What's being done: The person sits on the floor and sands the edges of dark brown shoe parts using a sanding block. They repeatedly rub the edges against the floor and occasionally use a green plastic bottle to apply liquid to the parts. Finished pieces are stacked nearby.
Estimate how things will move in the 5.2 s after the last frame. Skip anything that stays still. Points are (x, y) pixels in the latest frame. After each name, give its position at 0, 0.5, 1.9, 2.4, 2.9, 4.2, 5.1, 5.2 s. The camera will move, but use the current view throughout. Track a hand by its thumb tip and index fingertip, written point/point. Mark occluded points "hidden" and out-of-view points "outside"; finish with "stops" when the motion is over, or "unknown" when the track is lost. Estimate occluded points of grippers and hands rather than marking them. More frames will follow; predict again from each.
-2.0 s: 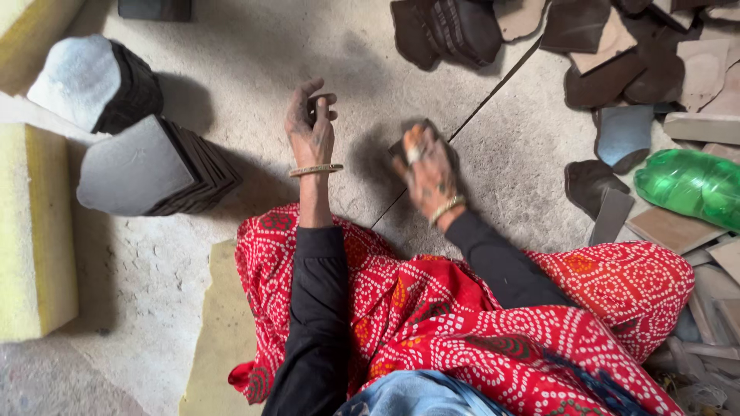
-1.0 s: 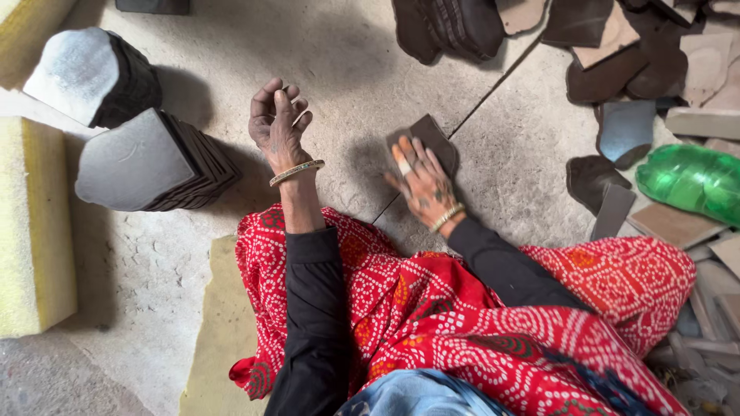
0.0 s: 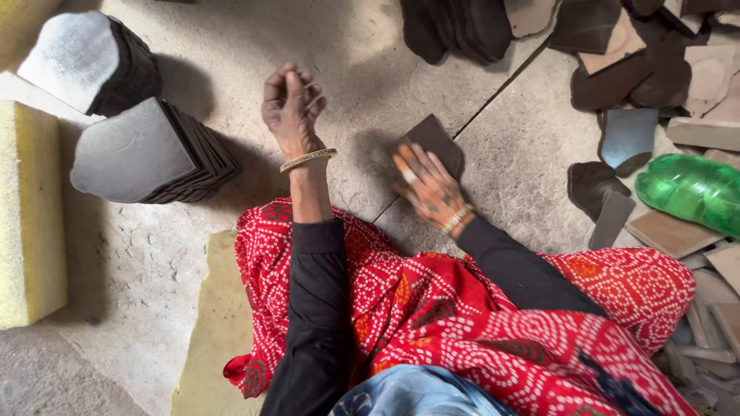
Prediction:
flat rectangular sanding block: (406, 161) (407, 155) (437, 113) (413, 142) (444, 129) (466, 207) (438, 119) (414, 148)
left hand: (289, 74)/(291, 70) (304, 76)/(305, 72) (357, 64)/(359, 63) (357, 59)/(359, 59) (364, 63)/(365, 63) (371, 155)/(363, 134) (366, 113)/(361, 106) (365, 113)/(360, 105)
right hand: (404, 192)/(401, 158) (412, 176)/(400, 153) (426, 150)/(416, 119) (421, 158)/(412, 123) (436, 158)/(422, 140) (467, 225)/(466, 199) (426, 155)/(417, 132) (420, 162)/(413, 134)

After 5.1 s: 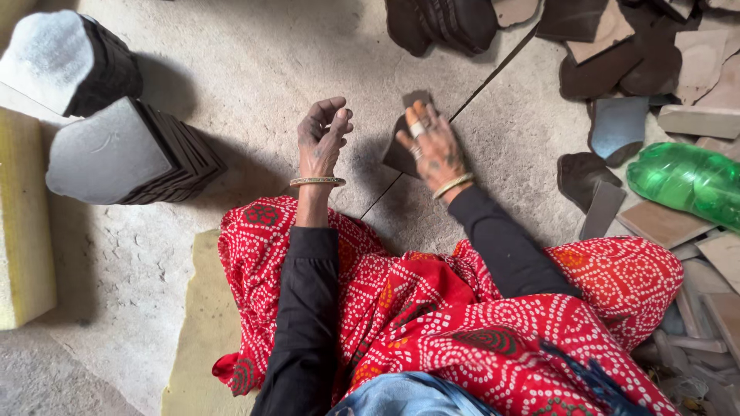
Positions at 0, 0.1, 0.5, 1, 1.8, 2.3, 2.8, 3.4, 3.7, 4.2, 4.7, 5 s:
flat rectangular sanding block: (421, 112) (398, 142) (402, 135) (414, 116) (414, 153) (424, 110) (395, 154) (432, 147) (424, 164) (409, 176) (421, 127) (432, 110)
left hand: (345, 108)/(341, 101) (344, 108)/(341, 99) (346, 109)/(343, 101) (377, 165)/(372, 158) (386, 168)/(379, 160) (340, 125)/(341, 118) (326, 103)/(330, 99) (269, 103)/(268, 97) (265, 101)/(265, 95) (270, 98)/(270, 92) (283, 95)/(285, 91) (290, 87)/(293, 83)
right hand: (410, 148)/(399, 126) (405, 156)/(396, 128) (399, 152)/(396, 122) (405, 151)/(398, 134) (419, 160)/(414, 133) (415, 154)/(402, 133) (399, 163)/(392, 139) (433, 195)/(418, 174) (432, 196)/(415, 174) (410, 208)/(399, 179) (416, 166)/(395, 150) (421, 146)/(413, 126)

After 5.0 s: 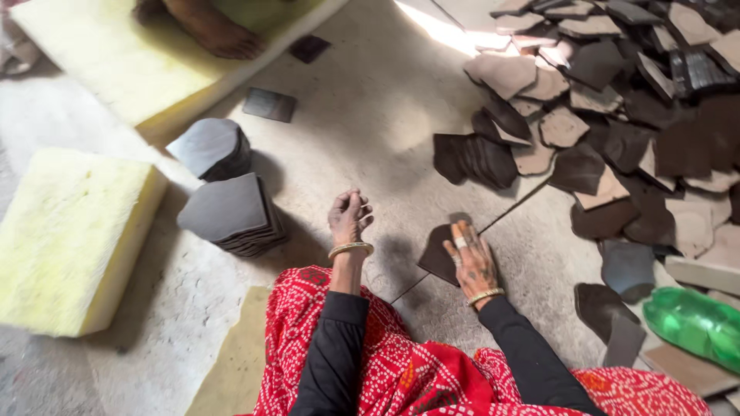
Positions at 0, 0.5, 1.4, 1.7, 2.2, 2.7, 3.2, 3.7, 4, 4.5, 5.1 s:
dark brown arch-shaped tile: (443, 253) (443, 253) (447, 245) (442, 252) (450, 287) (434, 305) (466, 315) (456, 306) (465, 312) (457, 307) (455, 299)
flat rectangular sanding block: (462, 229) (514, 285) (492, 282) (486, 285) (500, 283) (477, 304) (490, 294) (474, 299) (495, 297) (483, 300) (478, 297)
left hand: (353, 193)/(355, 191) (347, 208)/(349, 210) (454, 259)/(471, 238) (450, 254)/(452, 237) (453, 303)/(439, 278) (442, 316)/(447, 298) (460, 322)/(458, 303) (467, 311)/(457, 296) (463, 321)/(457, 306) (458, 320)/(466, 297) (461, 315)/(463, 300)
right hand: (450, 257)/(444, 239) (520, 288)/(520, 281) (512, 277)/(496, 271) (505, 276)/(495, 279) (515, 291)/(501, 279) (475, 324)/(476, 301) (487, 321)/(485, 304) (484, 327)/(484, 303) (501, 327)/(498, 303) (485, 324)/(485, 303) (487, 336)/(481, 313)

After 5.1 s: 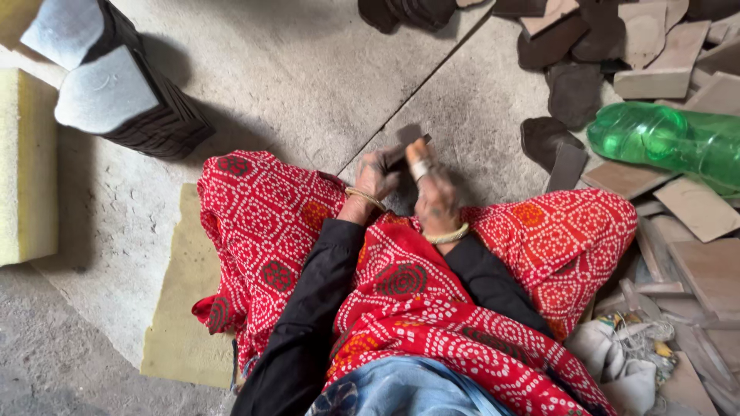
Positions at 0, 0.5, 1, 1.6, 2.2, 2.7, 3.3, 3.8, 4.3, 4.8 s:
dark brown arch-shaped tile: (399, 155) (410, 156) (406, 158) (403, 159) (398, 160) (400, 160) (395, 175) (402, 157) (396, 161) (396, 158)
flat rectangular sanding block: (414, 143) (394, 159) (419, 133) (403, 147) (427, 142) (416, 148) (393, 161) (430, 138) (393, 147) (415, 140)
left hand: (405, 168)/(406, 153) (406, 174)/(404, 152) (404, 178)/(408, 154) (404, 175)/(405, 151) (406, 174)/(410, 153) (409, 175)/(409, 159) (403, 175)/(405, 160) (408, 173)/(407, 148) (396, 177)/(392, 157) (394, 175)/(399, 141)
right hand: (428, 179)/(418, 157) (427, 177)/(403, 151) (433, 178)/(417, 149) (433, 174)/(419, 160) (442, 171)/(424, 143) (442, 177)/(413, 147) (429, 190)/(400, 160) (433, 166)/(433, 147) (420, 177)/(406, 156) (425, 156)/(426, 134)

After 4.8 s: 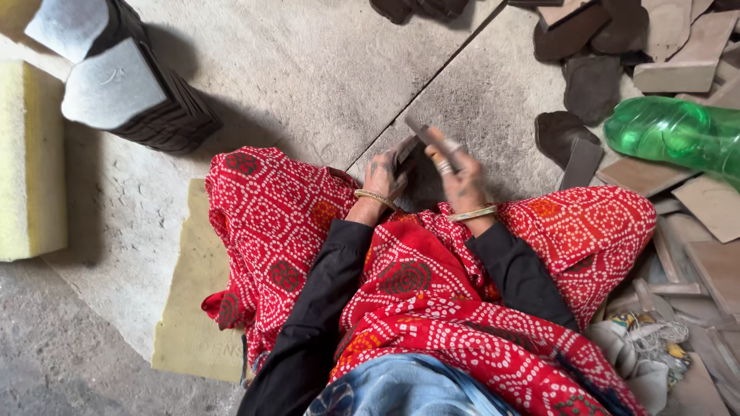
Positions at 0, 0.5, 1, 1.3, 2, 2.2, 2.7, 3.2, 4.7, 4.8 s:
dark brown arch-shaped tile: (405, 153) (408, 171) (414, 165) (412, 165) (416, 160) (414, 165) (417, 159) (411, 169) (416, 157) (419, 152)
flat rectangular sanding block: (425, 135) (403, 150) (403, 152) (403, 147) (424, 120) (418, 131) (427, 116) (413, 134) (427, 115) (429, 109)
left hand: (403, 170)/(408, 135) (417, 181)/(408, 171) (421, 184)/(410, 175) (415, 185)/(407, 162) (410, 185)/(413, 141) (413, 186)/(413, 142) (413, 185)/(415, 142) (416, 178)/(412, 153) (416, 183)/(409, 140) (415, 183)/(408, 140)
right hand: (436, 152)/(437, 129) (403, 165)/(412, 142) (409, 157)/(414, 140) (410, 151)/(417, 134) (425, 127)/(435, 111) (422, 131)/(433, 119) (427, 128)/(435, 115) (417, 144)/(425, 127) (431, 120)/(440, 107) (431, 117)/(439, 104)

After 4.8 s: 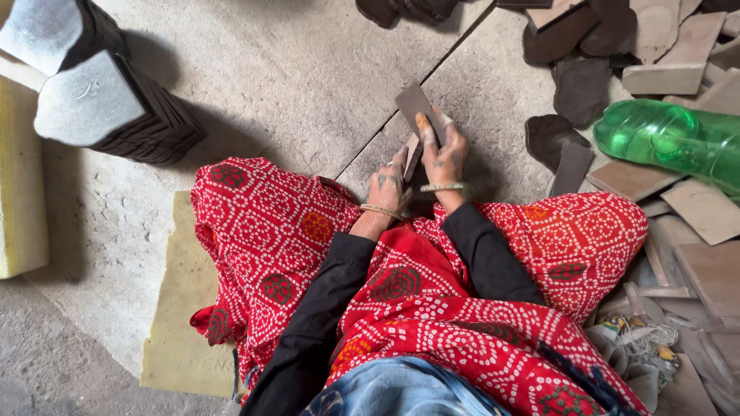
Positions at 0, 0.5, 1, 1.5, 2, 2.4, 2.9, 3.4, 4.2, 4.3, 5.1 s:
dark brown arch-shaped tile: (412, 158) (410, 158) (400, 174) (400, 179) (403, 173) (413, 162) (398, 168) (399, 168) (408, 157) (412, 162) (401, 157)
flat rectangular sanding block: (421, 116) (433, 121) (414, 138) (410, 137) (416, 129) (437, 122) (405, 131) (407, 130) (416, 123) (418, 120) (405, 118)
left hand: (408, 189)/(400, 146) (405, 188)/(404, 145) (415, 212)/(401, 152) (400, 197)/(401, 159) (399, 193)/(398, 160) (414, 196)/(408, 144) (404, 191)/(404, 143) (400, 194)/(404, 144) (412, 177)/(403, 133) (412, 181)/(404, 134) (418, 175)/(400, 124)
right hand: (423, 124)/(431, 111) (430, 122)/(434, 119) (410, 149)/(415, 143) (412, 145)/(416, 140) (417, 140)/(421, 139) (433, 130)/(436, 143) (408, 150)/(412, 140) (418, 145)/(424, 139) (415, 137)/(420, 138) (414, 132)/(421, 133) (409, 139)/(416, 136)

